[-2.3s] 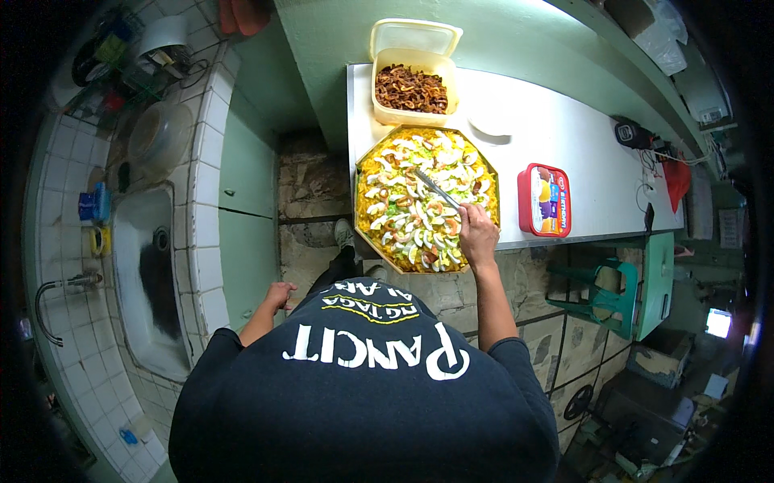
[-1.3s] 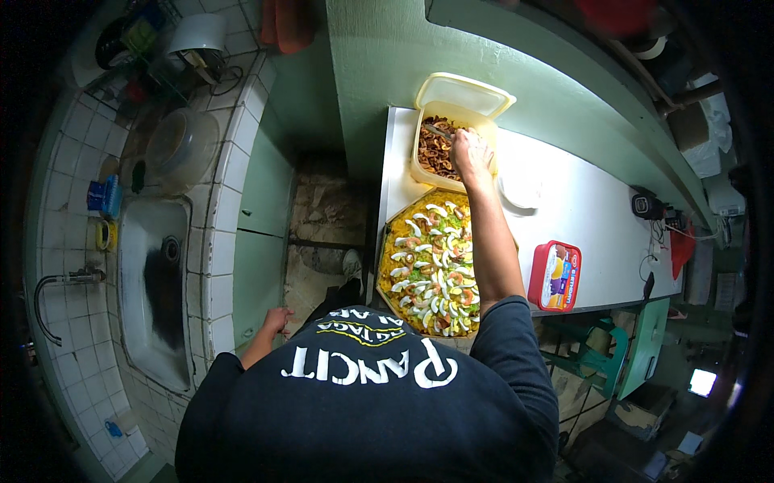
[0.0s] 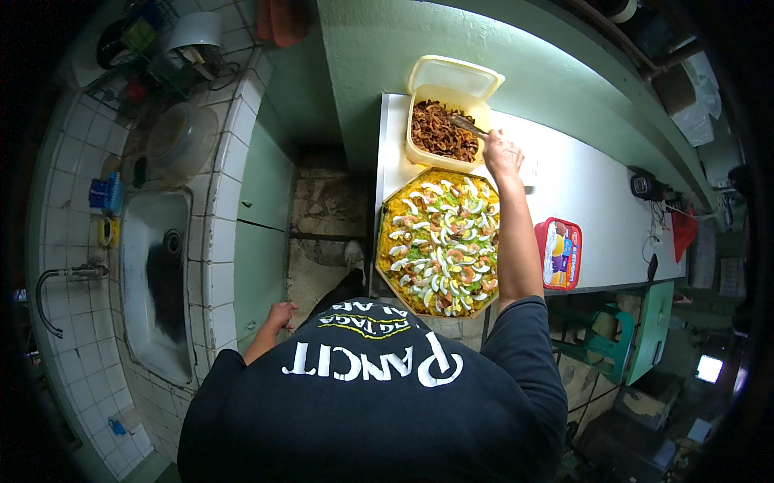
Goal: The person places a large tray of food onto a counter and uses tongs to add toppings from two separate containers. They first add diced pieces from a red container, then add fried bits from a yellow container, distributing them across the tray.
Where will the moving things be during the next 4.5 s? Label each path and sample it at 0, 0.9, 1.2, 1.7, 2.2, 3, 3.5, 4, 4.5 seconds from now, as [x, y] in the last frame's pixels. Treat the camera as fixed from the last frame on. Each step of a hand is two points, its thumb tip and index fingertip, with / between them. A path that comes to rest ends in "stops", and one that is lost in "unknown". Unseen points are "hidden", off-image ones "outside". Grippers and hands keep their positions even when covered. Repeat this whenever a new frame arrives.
metal tongs: [473, 128] [466, 126] [480, 132] [453, 139] [450, 141] [449, 145] [443, 141] [475, 160] [470, 299]
right hand: [484, 136]/[488, 139] [477, 132]/[480, 135] [494, 139]/[497, 140] [464, 143]/[470, 147] [466, 148]/[466, 145] [457, 147]/[462, 151] [454, 144]/[458, 147] [494, 178]/[495, 183] [490, 316]/[490, 313]

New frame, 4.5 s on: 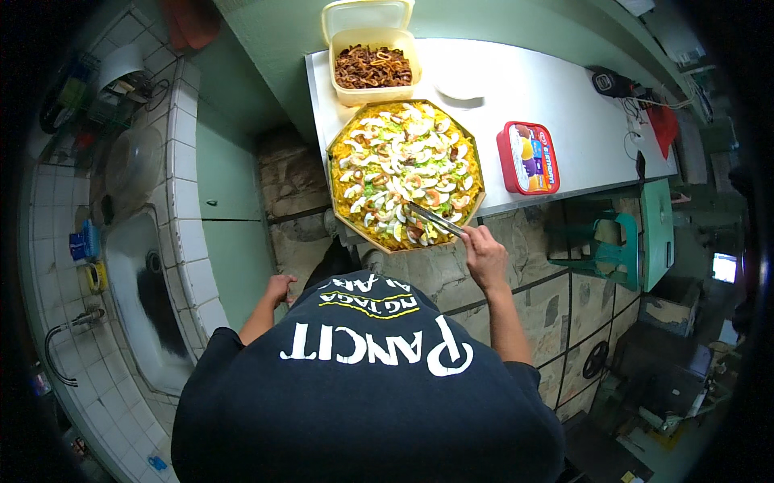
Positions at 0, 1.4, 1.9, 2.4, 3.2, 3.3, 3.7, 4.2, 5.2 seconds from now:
metal tongs: [440, 221] [389, 57] [391, 60] [460, 185] [463, 211] [468, 207] [404, 92] [366, 79] [453, 141]
left hand: [292, 278]/[295, 281] [280, 275]/[285, 277] [279, 276]/[285, 278] [288, 275]/[293, 279] [287, 283]/[292, 284] [286, 284]/[291, 286] [284, 276]/[289, 278] [278, 289]/[284, 289] [289, 272]/[293, 274]
right hand: [467, 234]/[467, 230] [406, 61]/[414, 65] [410, 62]/[415, 65] [489, 200]/[489, 197] [489, 215]/[491, 216] [495, 211]/[496, 213] [428, 103]/[433, 102] [372, 74]/[384, 78] [472, 144]/[480, 149]

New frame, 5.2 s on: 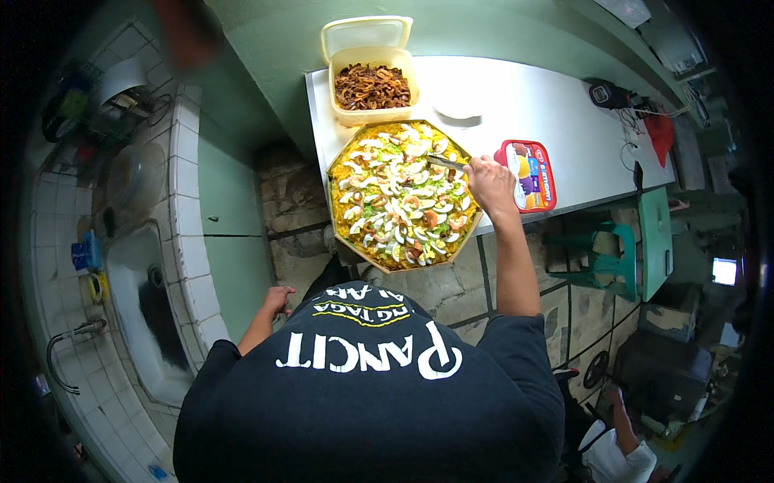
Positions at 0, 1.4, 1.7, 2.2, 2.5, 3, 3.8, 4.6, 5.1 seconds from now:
metal tongs: [451, 163] [418, 83] [455, 133] [478, 216] [475, 202] [465, 185] [465, 188] [454, 204] [456, 198]
right hand: [469, 166]/[477, 170] [438, 87]/[443, 91] [487, 149]/[485, 149] [492, 226]/[494, 217] [498, 223]/[500, 217] [482, 185]/[491, 188] [481, 189]/[491, 193] [482, 212]/[484, 213] [481, 210]/[483, 211]

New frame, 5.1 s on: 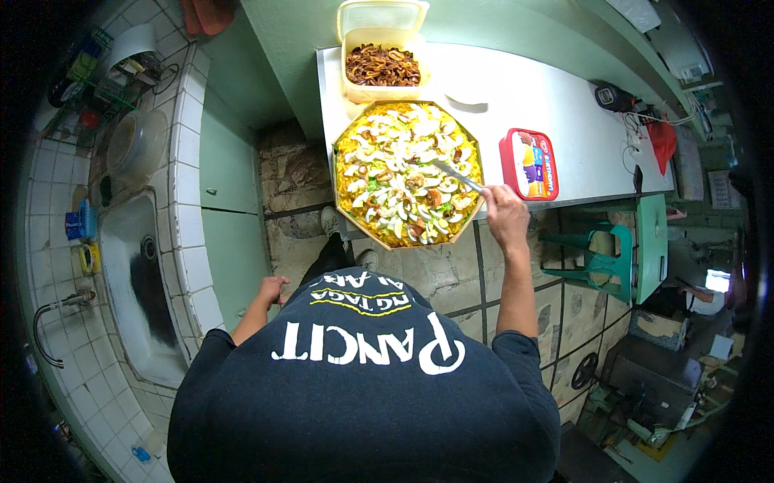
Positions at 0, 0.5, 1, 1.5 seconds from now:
metal tongs: [462, 178] [472, 181] [349, 112] [347, 65]
right hand: [487, 190]/[489, 192] [489, 190]/[495, 194] [374, 122]/[378, 121] [370, 62]/[376, 66]

